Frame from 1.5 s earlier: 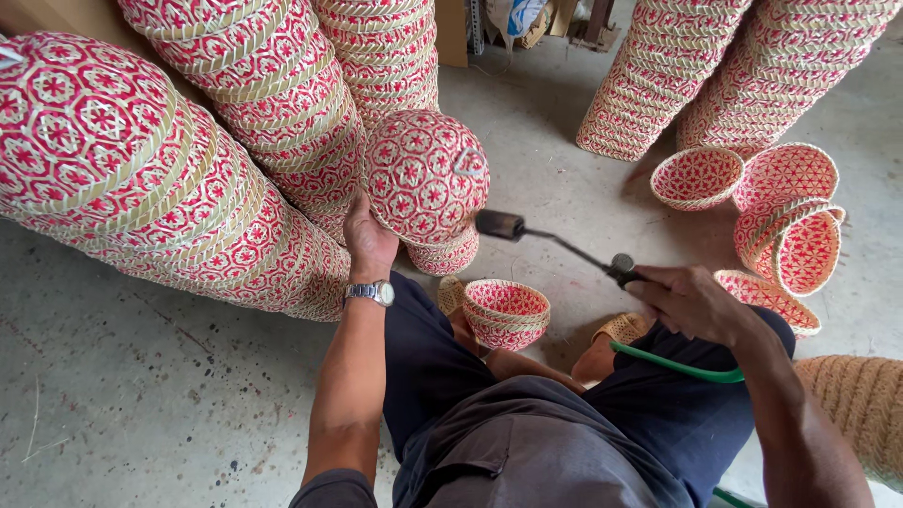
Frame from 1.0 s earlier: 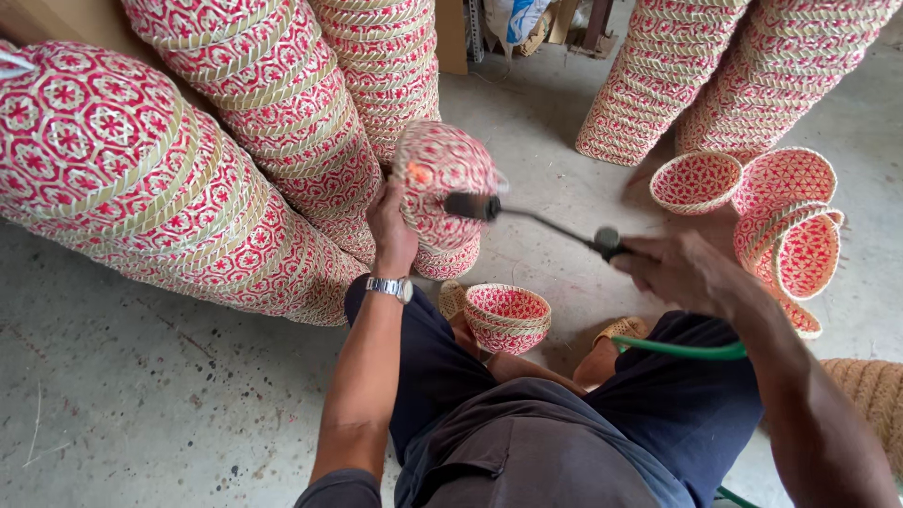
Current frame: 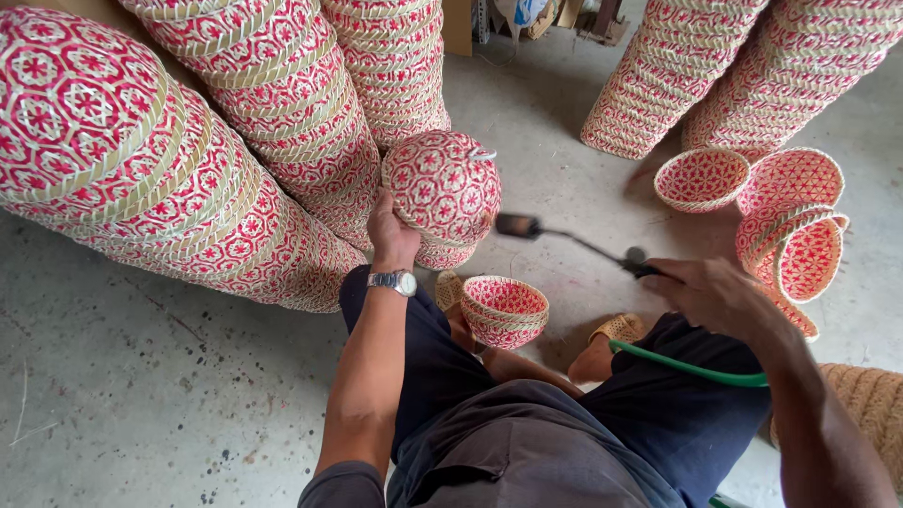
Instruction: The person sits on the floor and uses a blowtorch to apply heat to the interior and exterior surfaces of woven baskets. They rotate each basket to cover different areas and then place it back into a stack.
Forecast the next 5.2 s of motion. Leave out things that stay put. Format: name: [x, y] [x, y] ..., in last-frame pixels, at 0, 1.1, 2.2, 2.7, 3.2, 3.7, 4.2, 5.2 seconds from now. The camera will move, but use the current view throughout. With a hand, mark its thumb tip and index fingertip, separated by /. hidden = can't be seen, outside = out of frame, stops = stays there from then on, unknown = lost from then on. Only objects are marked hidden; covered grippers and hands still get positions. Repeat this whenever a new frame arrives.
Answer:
blowtorch with green hose: [581, 244] [638, 142] [642, 142] [646, 155] [608, 190] [602, 226] [644, 210] [624, 217]
red and cream woven basket: [442, 188] [438, 168] stops
red and cream woven basket: [504, 301] [504, 301] [507, 300] [518, 262] [546, 269] [532, 292] [544, 241] [447, 164]
red and cream woven basket: [504, 334] [504, 334] hidden [569, 230] [633, 243] [633, 276] [639, 244] [639, 244]
left hand: [382, 189]/[397, 177] [449, 175]/[440, 145] [516, 337]/[525, 316] [535, 259]/[535, 258] [558, 260]/[566, 262] [569, 277]/[563, 300] [523, 242]/[528, 247] [360, 164]/[385, 148]
right hand: [645, 278]/[650, 276] [669, 192]/[666, 213] [658, 192]/[657, 206] [639, 216]/[652, 226] [568, 264]/[623, 246] [577, 283]/[615, 283] [643, 266]/[648, 277] [681, 287]/[692, 304]

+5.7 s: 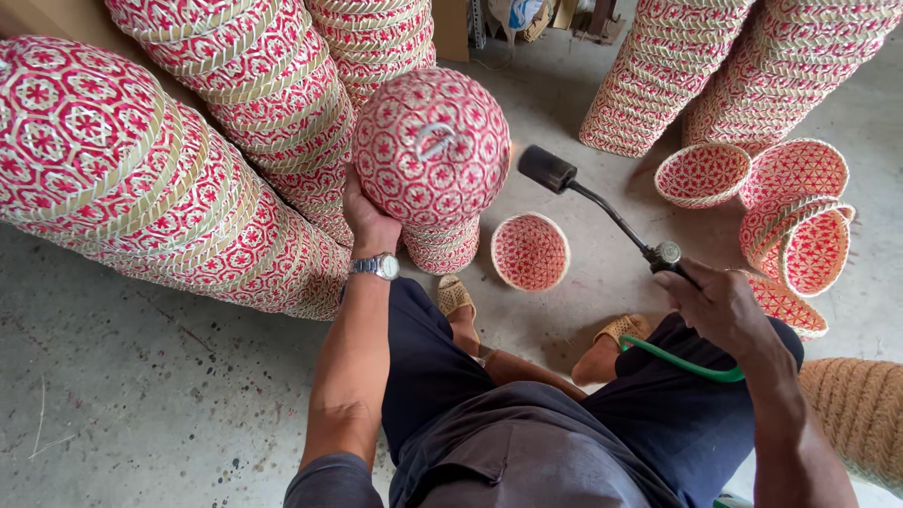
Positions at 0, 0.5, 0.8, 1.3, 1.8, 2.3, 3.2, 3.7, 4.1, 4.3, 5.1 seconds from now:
blowtorch with green hose: [610, 212] [614, 210] [620, 199] [592, 225] [614, 180] [604, 183] [606, 194] [610, 208] [605, 214] [625, 202] [612, 189]
red and cream woven basket: [432, 147] [424, 140] [441, 166] [435, 148] [450, 163] [478, 162] [452, 134] [427, 126] [428, 125] [428, 127] [450, 144]
left hand: [345, 162]/[370, 142] [331, 134]/[351, 141] [369, 140]/[372, 169] [367, 132]/[375, 164] [396, 147]/[406, 173] [437, 167]/[451, 176] [388, 165]/[401, 146] [354, 167]/[370, 148] [354, 175]/[367, 156] [345, 165]/[355, 148] [389, 152]/[402, 138]
right hand: [656, 283]/[670, 296] [669, 275]/[680, 298] [673, 266]/[679, 280] [655, 288]/[657, 286] [676, 243]/[681, 238] [662, 255]/[672, 238] [672, 269]/[679, 269] [665, 278]/[670, 285] [668, 272]/[675, 301] [687, 265]/[691, 296] [668, 260]/[677, 248]

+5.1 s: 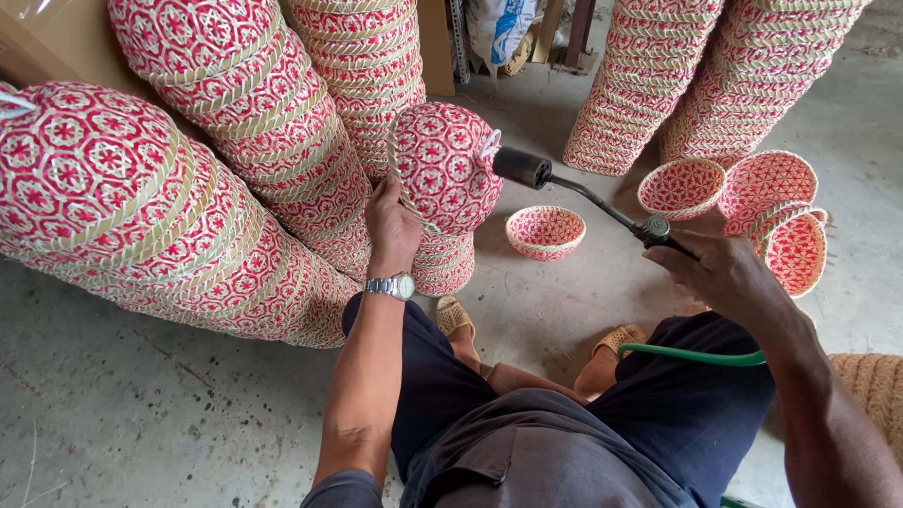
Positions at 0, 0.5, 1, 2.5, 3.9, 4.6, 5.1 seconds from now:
blowtorch with green hose: [595, 199] [569, 209] [579, 193] [599, 142] [507, 219] [524, 201] [617, 147]
red and cream woven basket: [444, 167] [447, 168] [450, 176] [506, 200] [481, 208] [461, 202] [527, 216]
left hand: [389, 176]/[400, 163] [404, 180]/[409, 174] [410, 189]/[420, 185] [531, 289]/[536, 270] [456, 266]/[457, 250] [457, 263]/[446, 241] [519, 286]/[516, 264]
right hand: [651, 260]/[659, 250] [635, 263]/[642, 253] [655, 241]/[669, 254] [572, 230]/[595, 237] [552, 270]/[571, 266] [559, 266]/[573, 263] [596, 229]/[620, 238]

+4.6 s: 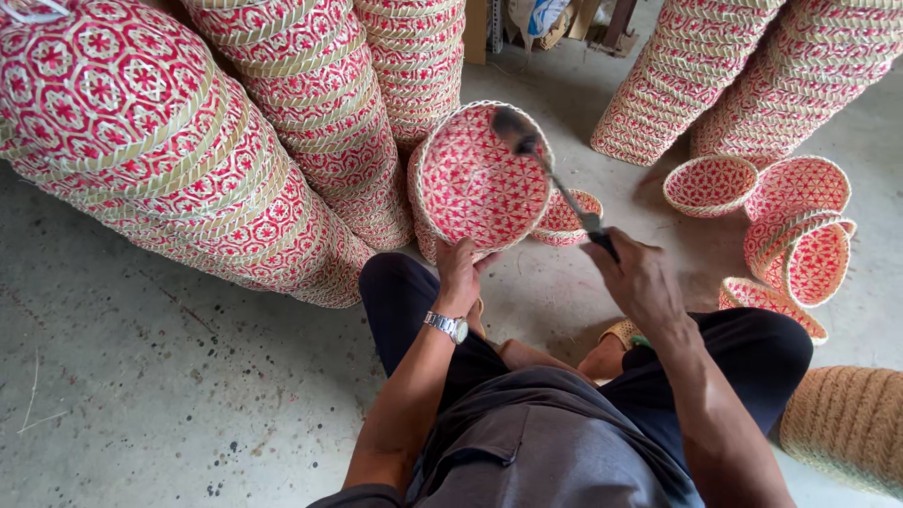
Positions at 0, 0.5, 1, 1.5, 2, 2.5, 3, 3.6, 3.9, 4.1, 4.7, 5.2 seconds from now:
blowtorch with green hose: [556, 181] [658, 134] [641, 139] [543, 223] [565, 182] [571, 203] [615, 193] [624, 185] [593, 162] [617, 200] [662, 161] [669, 137]
red and cream woven basket: [484, 176] [553, 197] [547, 222] [502, 193] [489, 188] [507, 179] [483, 169] [479, 161] [488, 161] [475, 156] [525, 175] [570, 212]
left hand: [474, 239]/[464, 216] [539, 268]/[535, 245] [493, 258]/[495, 235] [469, 243]/[450, 218] [455, 235]/[432, 205] [471, 227]/[458, 205] [452, 217]/[435, 194] [448, 211]/[420, 186] [462, 218]/[436, 190] [458, 220]/[427, 190] [514, 241]/[503, 218] [510, 250]/[508, 224]
right hand: [585, 251]/[599, 249] [624, 217]/[647, 229] [643, 225]/[658, 229] [577, 273]/[590, 271] [614, 249]/[626, 247] [601, 260]/[614, 259] [657, 253]/[666, 260] [653, 239]/[661, 251] [634, 237]/[643, 252] [649, 257]/[660, 279] [631, 236]/[642, 250] [649, 214]/[664, 224]

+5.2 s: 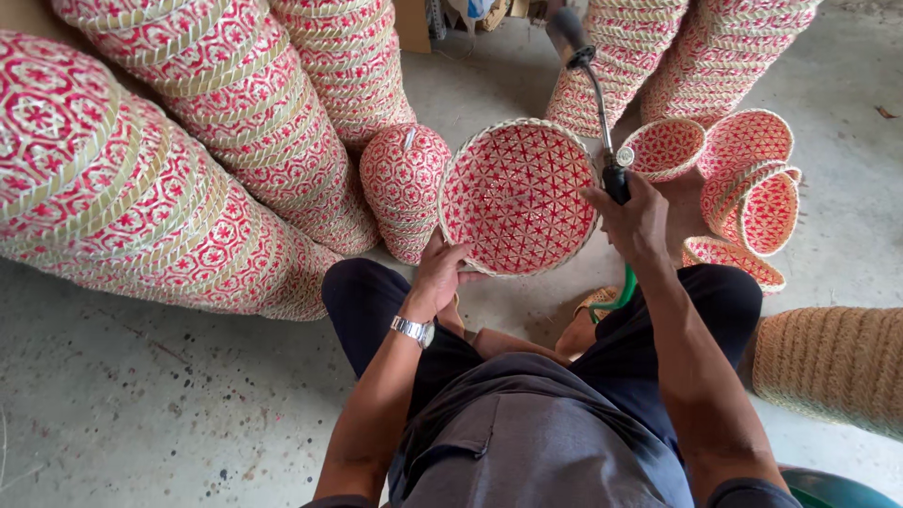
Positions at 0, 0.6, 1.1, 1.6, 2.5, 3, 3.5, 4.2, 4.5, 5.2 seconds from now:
blowtorch with green hose: [601, 110] [530, 180] [541, 172] [561, 159] [548, 185] [531, 192] [554, 196] [530, 169] [569, 229] [606, 133]
red and cream woven basket: [519, 198] [471, 181] [458, 179] [447, 164] [449, 136] [476, 143] [478, 159] [474, 174] [420, 146] [519, 240]
left hand: [467, 243]/[462, 217] [439, 235]/[418, 206] [427, 230]/[413, 204] [423, 225]/[409, 200] [431, 209]/[395, 181] [448, 215]/[435, 192] [459, 228]/[447, 207] [445, 226]/[434, 208] [414, 213]/[396, 189] [455, 230]/[466, 231]
right hand: [593, 189]/[610, 197] [564, 243]/[579, 235] [582, 229]/[598, 224] [597, 223]/[618, 218] [585, 247]/[597, 242] [568, 247]/[575, 240] [577, 242]/[592, 234] [563, 230]/[577, 221] [615, 271]/[622, 284] [592, 220]/[619, 226]

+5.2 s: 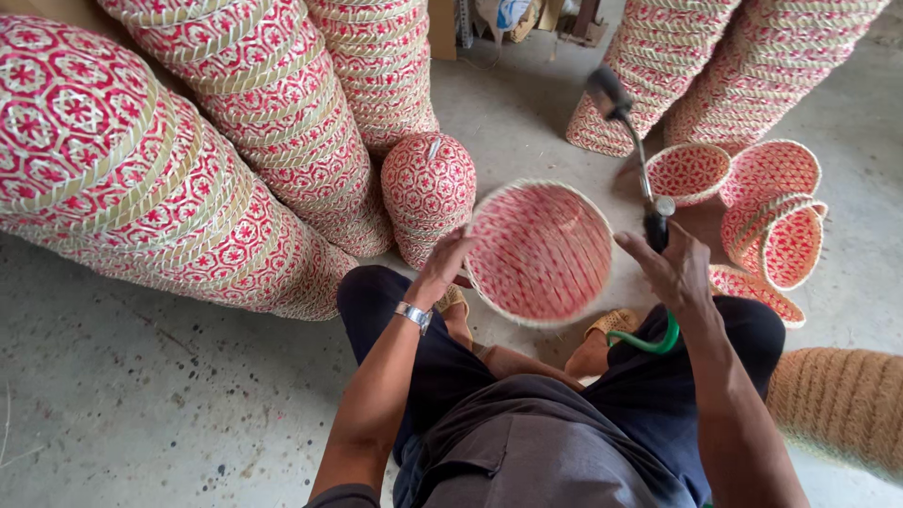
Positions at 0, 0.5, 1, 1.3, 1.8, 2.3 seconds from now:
blowtorch with green hose: [639, 155] [641, 172] [652, 155] [637, 132] [627, 135] [626, 135]
red and cream woven basket: [538, 254] [563, 249] [439, 139] [436, 150] [434, 162] [424, 152]
left hand: [474, 238]/[484, 239] [573, 322]/[569, 297] [407, 161]/[385, 158] [465, 163]/[426, 125] [481, 151]/[476, 145] [416, 144]/[399, 130]
right hand: [617, 241]/[643, 250] [629, 234]/[639, 258] [653, 215]/[651, 235] [639, 196]/[639, 216] [629, 194]/[629, 216] [628, 193]/[629, 212]

